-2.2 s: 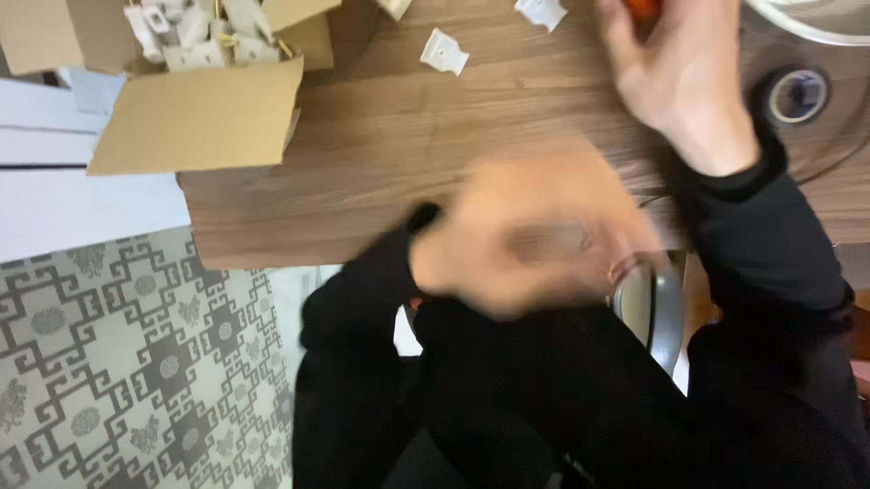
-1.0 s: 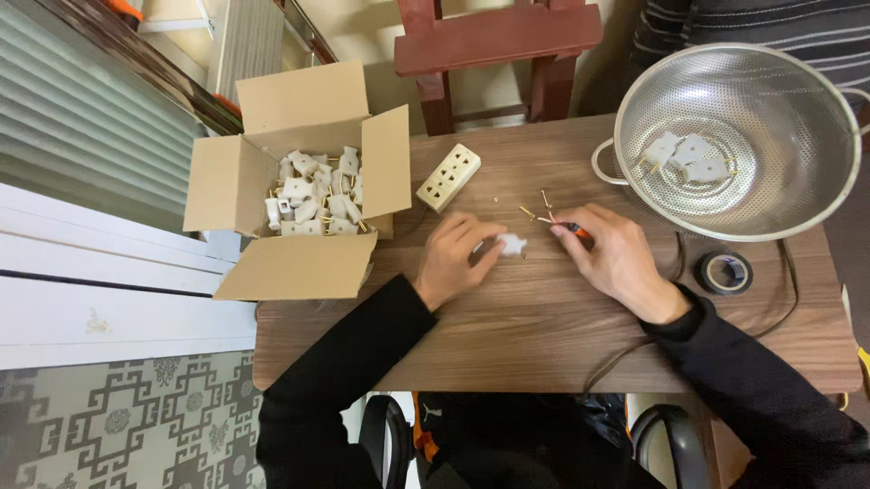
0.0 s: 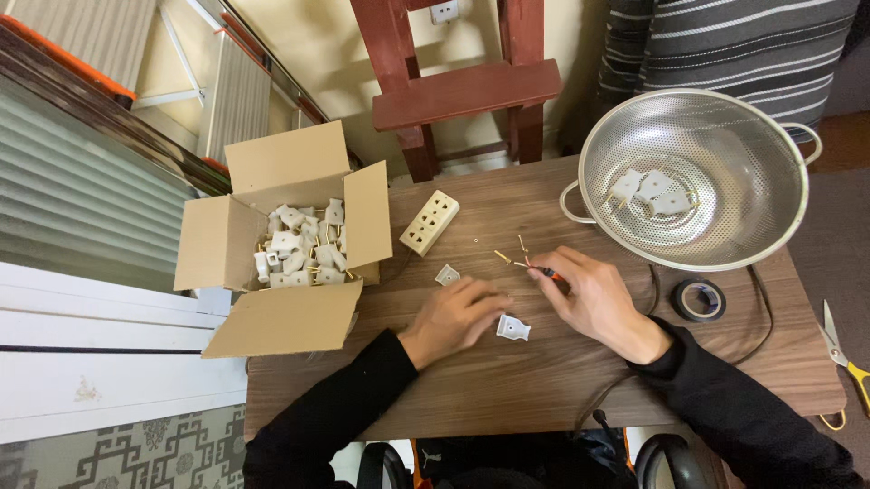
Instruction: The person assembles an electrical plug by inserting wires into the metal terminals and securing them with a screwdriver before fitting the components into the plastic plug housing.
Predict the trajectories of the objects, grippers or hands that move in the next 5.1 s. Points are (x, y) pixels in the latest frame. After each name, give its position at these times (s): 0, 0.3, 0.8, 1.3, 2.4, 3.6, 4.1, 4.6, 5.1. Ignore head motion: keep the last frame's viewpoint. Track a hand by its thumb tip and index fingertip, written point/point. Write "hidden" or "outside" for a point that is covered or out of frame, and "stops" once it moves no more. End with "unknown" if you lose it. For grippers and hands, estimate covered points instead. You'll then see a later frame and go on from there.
white plastic plug housing half: (513, 327) (513, 327) (513, 327) (513, 327) (513, 327) (513, 327) (513, 327) (513, 327) (472, 289)
orange and black screwdriver: (553, 276) (552, 275) (554, 276) (561, 247) (543, 276) (547, 287) (544, 299) (543, 306) (536, 308)
dark power cord with brass plug pins: (522, 264) (521, 263) (523, 265) (523, 242) (514, 274) (517, 286) (512, 291) (509, 296) (507, 296)
left hand: (502, 311)/(508, 300) (498, 297)/(510, 299) (474, 292)/(477, 288) (502, 320)/(496, 284) (490, 280)/(489, 279) (490, 283)/(492, 286) (481, 282)/(493, 291) (485, 283)/(492, 292) (491, 288)/(499, 293)
right hand: (533, 272)/(531, 266) (533, 273)/(530, 265) (531, 276)/(530, 267) (533, 246)/(531, 243) (524, 279)/(520, 278) (536, 298)/(522, 283) (534, 302)/(521, 291) (550, 303)/(518, 291) (540, 302)/(515, 292)

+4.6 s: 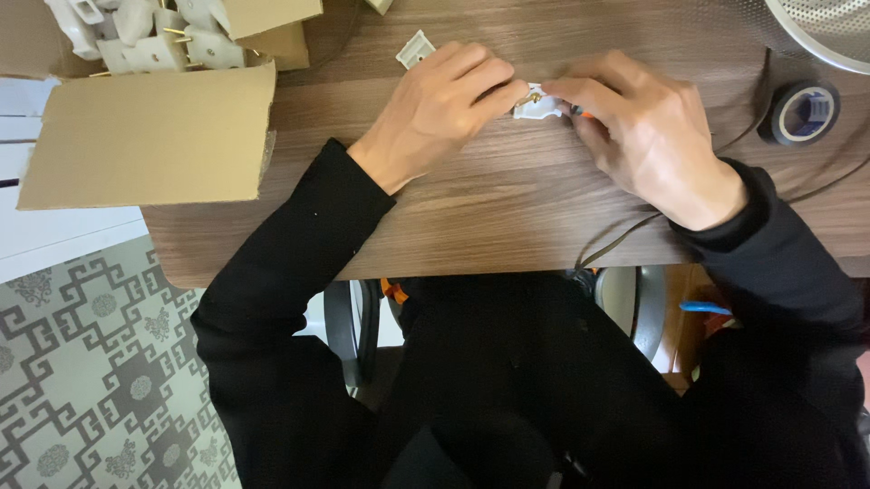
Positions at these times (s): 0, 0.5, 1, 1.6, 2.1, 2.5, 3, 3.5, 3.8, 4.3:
white plastic plug housing half: (538, 105) (532, 107) (527, 112) (522, 113) (527, 107) stops
orange and black screwdriver: (585, 113) (575, 118) (696, 130) (693, 138) (702, 131) (714, 130) (710, 127) (710, 127) (708, 122) (716, 123)
dark power cord with brass plug pins: (536, 95) (533, 95) (523, 103) (521, 102) (523, 99) (521, 104) stops
left hand: (501, 70)/(513, 89) (506, 79)/(521, 88) (497, 79)/(516, 95) (509, 81)/(515, 89) (510, 112)/(505, 117) (500, 106)/(502, 113) (501, 106)/(502, 116) (506, 113)/(496, 121) (498, 103)/(493, 121) (505, 114)/(507, 118)
right hand: (593, 107)/(551, 87) (581, 106)/(548, 88) (533, 130)/(535, 94) (546, 121)/(537, 96) (545, 111)/(534, 93) (549, 118)/(545, 96) (589, 99)/(544, 96) (579, 100)/(543, 95) (591, 102)/(538, 94) (557, 112)/(546, 94)

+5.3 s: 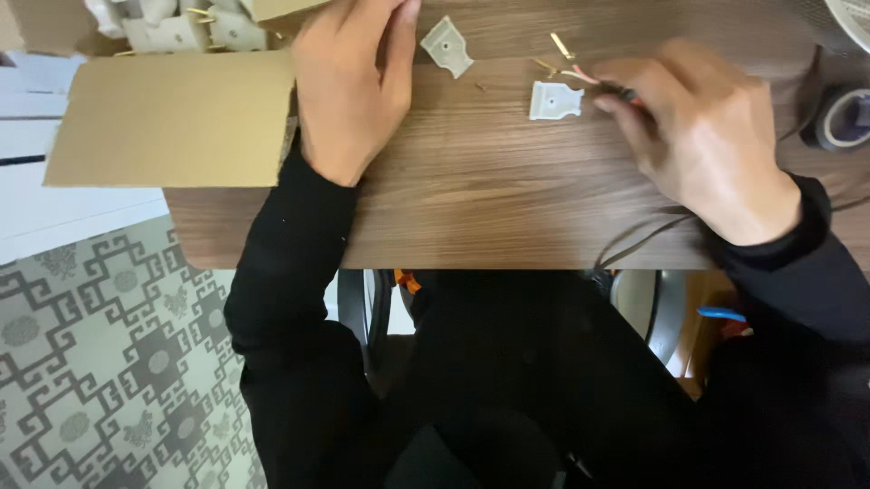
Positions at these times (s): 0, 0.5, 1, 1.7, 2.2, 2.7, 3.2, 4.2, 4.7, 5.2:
white plastic plug housing half: (446, 48) (448, 49) (552, 164) (588, 122) stops
orange and black screwdriver: (636, 102) (650, 91) (663, 83) (689, 100) (663, 113) (640, 95) (753, 54) (675, 78) (663, 81) (650, 96)
dark power cord with brass plug pins: (576, 73) (586, 57) (609, 50) (617, 82) (599, 116) (617, 69) (684, 25) (612, 73) (602, 77) (592, 86)
left hand: (411, 10)/(418, 2) (449, 52)/(430, 41) (549, 163)/(545, 155) (573, 114)/(572, 20) (586, 103)/(589, 106) (607, 56)/(603, 64) (581, 89)/(582, 56) (564, 93)/(565, 76) (556, 87)/(563, 86) (551, 87)/(566, 98)
right hand: (599, 96)/(607, 71) (616, 79)/(611, 52) (638, 67)/(631, 51) (629, 101)/(630, 93) (598, 138)/(607, 113) (608, 67)/(632, 56) (692, 24)/(697, 47) (613, 77)/(621, 87) (601, 86)/(616, 79) (593, 101)/(598, 81)

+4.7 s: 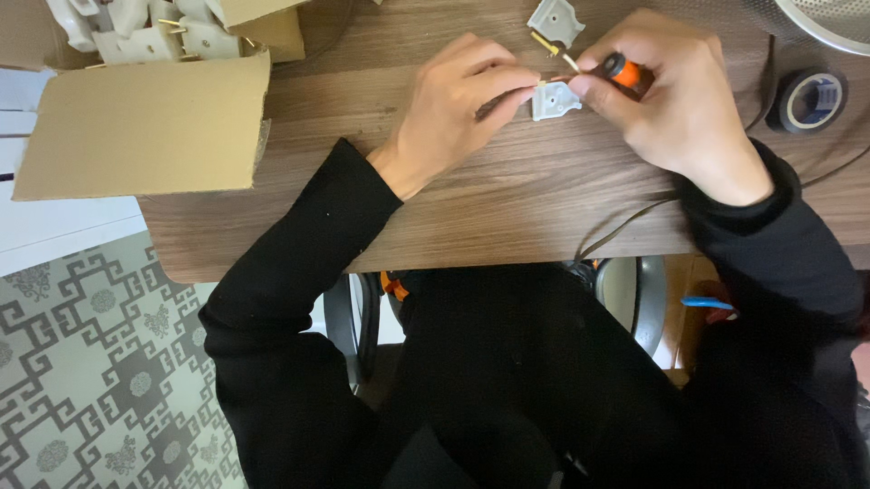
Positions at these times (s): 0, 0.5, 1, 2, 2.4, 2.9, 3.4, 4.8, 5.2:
white plastic plug housing half: (555, 101) (555, 101) (555, 101) (555, 101) (555, 101) (545, 110) (557, 109) (569, 113) (567, 111)
orange and black screwdriver: (627, 73) (616, 88) (612, 98) (601, 98) (593, 106) (561, 142) (698, 132) (608, 137) (601, 143)
dark power cord with brass plug pins: (570, 72) (561, 81) (553, 95) (548, 100) (545, 103) (540, 123) (542, 124) (558, 120) (559, 116)
left hand: (527, 83)/(534, 82) (522, 83)/(537, 93) (519, 86)/(525, 98) (529, 91)/(523, 112) (526, 97)/(527, 113) (521, 103)/(527, 109) (525, 100)/(524, 111) (536, 121)/(543, 121) (537, 115)/(541, 126)
right hand: (570, 81)/(583, 74) (563, 96)/(566, 76) (601, 95)/(565, 93) (549, 105)/(553, 94) (552, 109)/(555, 108) (556, 126)/(559, 117) (581, 122)/(561, 124) (583, 117)/(572, 122) (617, 118)/(566, 118)

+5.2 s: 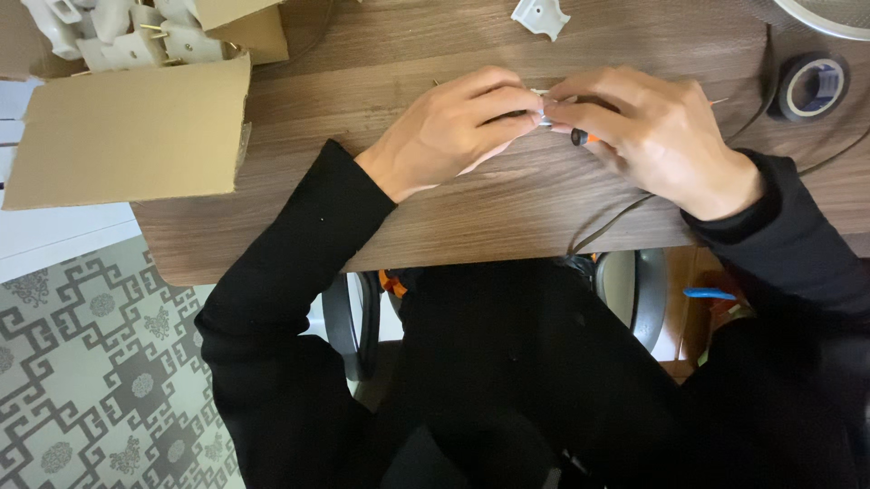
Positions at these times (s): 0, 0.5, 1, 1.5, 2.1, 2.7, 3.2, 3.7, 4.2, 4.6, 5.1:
orange and black screwdriver: (590, 137) (590, 147) (611, 139) (610, 124) (617, 139) (599, 136) (713, 95) (713, 89) stops
dark power cord with brass plug pins: (546, 111) (557, 110) (564, 107) (565, 106) (568, 105) (555, 107) (546, 108) (548, 105) (543, 96) (549, 102) (552, 105)
left hand: (523, 111)/(528, 121) (524, 108)/(527, 120) (516, 106)/(530, 118) (514, 103)/(530, 116) (512, 104)/(521, 121) (513, 102)/(529, 119) (529, 109)/(525, 120) (526, 115)/(518, 119) (525, 112)/(518, 114) (521, 109)/(526, 110) (523, 108)/(530, 93)
right hand: (607, 111)/(554, 113) (593, 119)/(559, 112) (609, 112)/(570, 103) (606, 111)/(567, 99) (626, 109)/(575, 101) (606, 104)/(559, 105) (586, 107)/(550, 109) (592, 107)/(550, 108) (589, 102)/(543, 110) (585, 107)/(546, 112) (581, 101)/(545, 109)

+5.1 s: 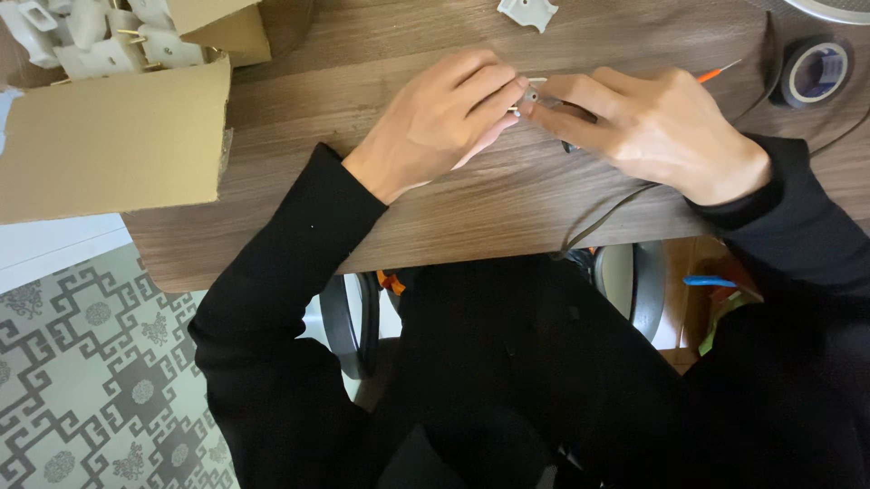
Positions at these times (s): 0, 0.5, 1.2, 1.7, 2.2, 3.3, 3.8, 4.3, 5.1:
white plastic plug housing half: (526, 11) (526, 11) (526, 11) (526, 11) (559, 1) (530, 101) stops
white plastic plug housing half: (533, 94) (533, 92) (530, 94) (543, 98) (539, 99) (529, 115) stops
orange and black screwdriver: (707, 76) (707, 82) (710, 80) (724, 63) (737, 46) (583, 124) (576, 128) (568, 127) (690, 109)
dark power cord with brass plug pins: (542, 99) (542, 97) (537, 94) (557, 95) (553, 96) (508, 90) (509, 89) (506, 90) (503, 109)
left hand: (513, 103)/(519, 88) (517, 111)/(517, 87) (490, 97)/(507, 110) (494, 96)/(507, 111) (494, 107)/(508, 108) (482, 93)/(500, 113) (483, 97)/(503, 111) (502, 104)/(500, 118) (511, 112)/(491, 103)
right hand: (572, 94)/(535, 104) (582, 89)/(530, 102) (600, 91)/(530, 105) unknown

